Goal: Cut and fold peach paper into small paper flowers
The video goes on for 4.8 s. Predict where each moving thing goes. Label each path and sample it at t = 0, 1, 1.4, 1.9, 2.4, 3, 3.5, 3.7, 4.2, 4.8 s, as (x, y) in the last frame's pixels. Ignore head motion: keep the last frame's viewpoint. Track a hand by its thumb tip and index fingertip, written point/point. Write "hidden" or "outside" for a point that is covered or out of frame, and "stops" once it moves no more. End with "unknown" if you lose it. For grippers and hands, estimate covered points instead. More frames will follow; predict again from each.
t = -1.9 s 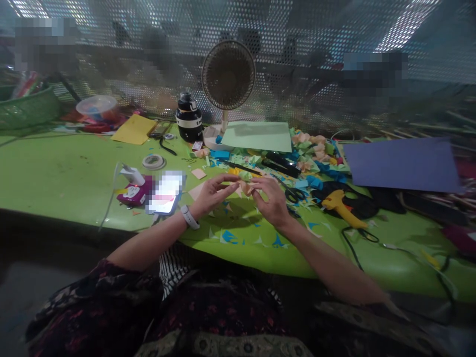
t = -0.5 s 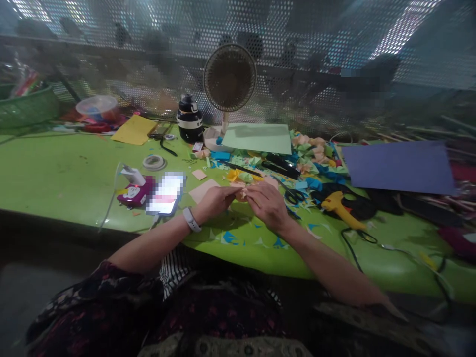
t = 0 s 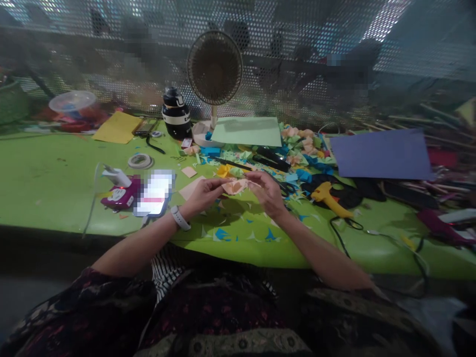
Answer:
left hand: (230, 187)/(235, 183) (226, 192)/(235, 186) (226, 193)/(234, 186) (226, 193)/(232, 189) (226, 194)/(233, 188) (224, 204)/(235, 189) (225, 189)/(227, 192) (223, 190)/(225, 193) (228, 187)/(230, 179) (227, 185)/(231, 182)
right hand: (248, 183)/(246, 178) (242, 190)/(234, 188) (242, 191)/(233, 189) (240, 191)/(233, 189) (240, 191)/(234, 190) (236, 203)/(226, 191) (238, 193)/(232, 184) (239, 189)/(235, 187) (240, 186)/(239, 185) (237, 188)/(238, 184)

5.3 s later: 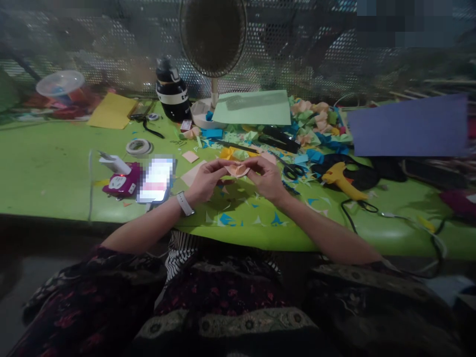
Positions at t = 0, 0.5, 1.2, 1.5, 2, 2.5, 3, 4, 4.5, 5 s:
folded peach paper flower: (237, 170) (240, 168) (230, 150) (216, 144) (194, 133) stops
small peach paper square: (190, 157) (190, 157) (190, 157) (190, 157) (188, 156) (188, 155) (190, 149) (226, 172) (223, 173) (227, 167)
black scissors: (291, 170) (291, 170) (291, 170) (291, 170) hidden hidden hidden hidden (288, 168) (285, 161)
left hand: (232, 169)/(232, 168) (234, 171)/(233, 173) (218, 155)/(222, 168) (233, 172)/(233, 184) (236, 178)/(233, 192) (235, 178)/(230, 191) (232, 171)/(228, 185) (232, 171)/(227, 177) (230, 170)/(225, 176) (232, 167)/(228, 173)
right hand: (241, 169)/(240, 168) (241, 171)/(242, 168) (231, 152)/(227, 144) (216, 152)/(210, 138) (198, 160)/(197, 161) (194, 157)/(190, 160) (196, 150)/(190, 151) (275, 171)/(273, 168) (293, 178)/(299, 176) (285, 171)/(293, 169)

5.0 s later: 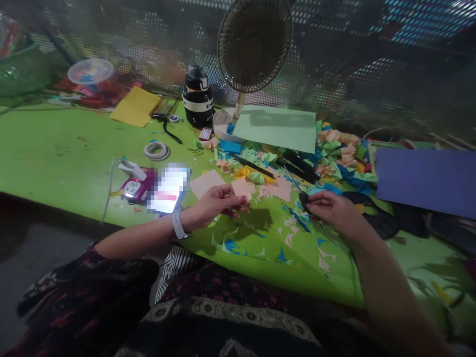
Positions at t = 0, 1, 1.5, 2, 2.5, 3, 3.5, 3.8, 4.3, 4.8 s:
small peach paper square: (244, 199) (239, 186) stops
black scissors: (303, 198) (257, 210) stops
left hand: (249, 199)/(242, 200) (243, 190)/(239, 194) (243, 191)/(240, 194) (243, 191)/(240, 194) (243, 192)/(240, 195) (243, 191)/(240, 195) (243, 194)/(240, 198) (243, 192)/(241, 198) (241, 186)/(232, 196) (240, 187)/(231, 197)
right hand: (301, 207)/(309, 204) (251, 223)/(256, 217) (252, 218)/(257, 219) stops

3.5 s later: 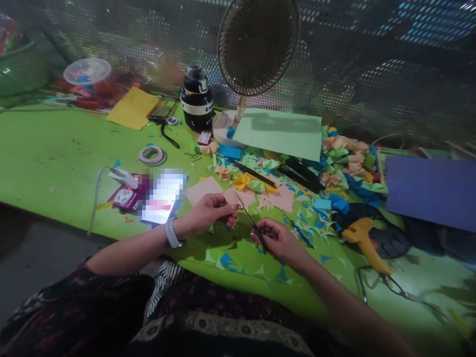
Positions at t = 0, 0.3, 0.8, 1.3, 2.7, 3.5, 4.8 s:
small peach paper square: (235, 201) (234, 199) (234, 201) (235, 201) (237, 204) (237, 206) (227, 192)
left hand: (241, 207)/(237, 209) (241, 205)/(238, 209) (238, 198)/(228, 208) (238, 199)/(228, 209) (241, 202)/(231, 211) (238, 199)/(236, 203) (233, 197)/(226, 193)
right hand: (246, 239)/(256, 235) (249, 236)/(257, 235) (248, 237)/(256, 235) (248, 236)/(257, 235) (247, 235)/(255, 236) (246, 235)/(255, 236) (255, 231)/(259, 231)

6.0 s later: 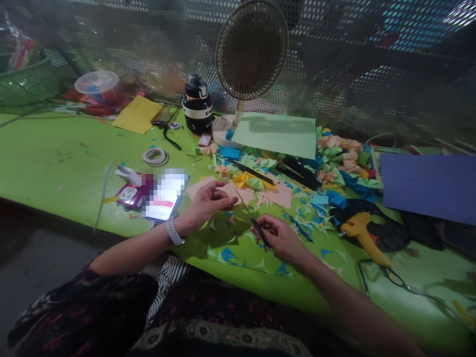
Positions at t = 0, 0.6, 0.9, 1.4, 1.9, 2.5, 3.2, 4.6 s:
small peach paper square: (231, 192) (231, 194) (232, 195) (233, 197) (235, 201) (235, 204) (239, 229) (239, 230)
black scissors: (254, 222) (253, 223) (254, 223) (254, 223) (255, 223) (258, 221) (317, 203) (323, 210)
left hand: (236, 199)/(229, 187) (237, 201)/(231, 188) (237, 203)/(232, 189) (238, 205)/(235, 193) (240, 206)/(234, 195) (237, 203)/(230, 209) (243, 222)/(231, 223) (241, 199)/(246, 196)
right hand: (248, 230)/(254, 232) (248, 230)/(256, 232) (248, 229)/(256, 232) (249, 229)/(255, 232) (247, 227)/(255, 233) (247, 225)/(254, 231) (310, 203)/(313, 202) (297, 222)/(291, 215)

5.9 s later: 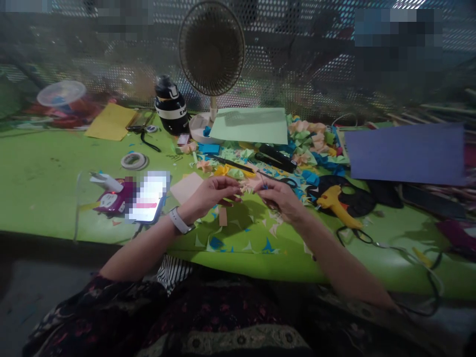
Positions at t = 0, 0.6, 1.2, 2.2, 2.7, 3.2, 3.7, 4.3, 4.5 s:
blue pen: (266, 186) (272, 182) (272, 193) (250, 193) (249, 196) (248, 199) (248, 197) stops
left hand: (239, 189)/(238, 188) (247, 198)/(246, 198) (242, 189)/(240, 191) (243, 193)/(242, 194) (246, 196)/(243, 199) (245, 195)/(242, 199) (238, 187)/(234, 195) (240, 188)/(236, 192) (240, 190)/(238, 191)
right hand: (257, 191)/(255, 192) (257, 182)/(263, 185) (265, 180)/(263, 191) (249, 193)/(255, 205) (248, 196)/(255, 209) (244, 199)/(250, 213) (242, 200)/(240, 197) (244, 197)/(241, 196) (245, 196)/(244, 202)

